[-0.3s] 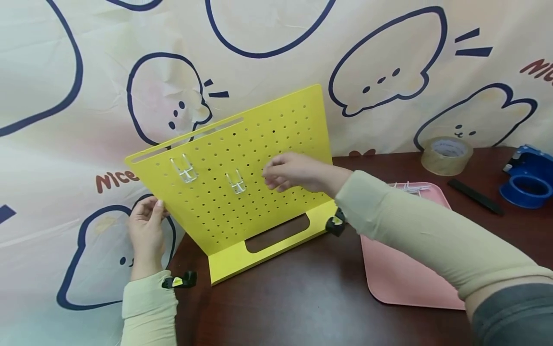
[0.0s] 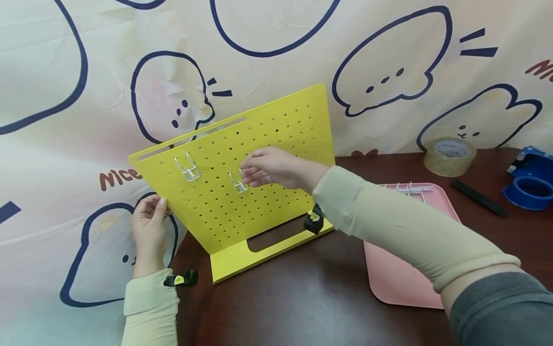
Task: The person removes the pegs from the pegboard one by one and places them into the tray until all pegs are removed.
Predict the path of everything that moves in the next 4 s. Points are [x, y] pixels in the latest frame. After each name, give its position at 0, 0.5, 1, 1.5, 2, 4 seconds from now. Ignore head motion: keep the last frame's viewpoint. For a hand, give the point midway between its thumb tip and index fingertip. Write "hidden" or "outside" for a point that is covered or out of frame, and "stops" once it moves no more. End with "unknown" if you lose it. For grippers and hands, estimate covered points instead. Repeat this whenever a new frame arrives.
white metal peg hook: [189, 170] [189, 170] [188, 170] [188, 168] [218, 153] [398, 201]
right hand: [236, 168] [212, 172] [186, 176] [176, 179] [211, 170] [391, 211]

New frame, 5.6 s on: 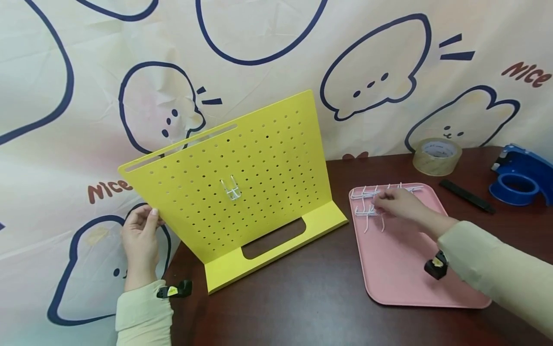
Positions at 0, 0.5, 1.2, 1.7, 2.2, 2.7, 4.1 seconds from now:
white metal peg hook: [232, 190] [232, 190] [232, 191] [235, 189] [317, 178] [375, 179] [397, 209]
right hand: [366, 204] [285, 189] [229, 194] [228, 203] [315, 193] [371, 193] [394, 222]

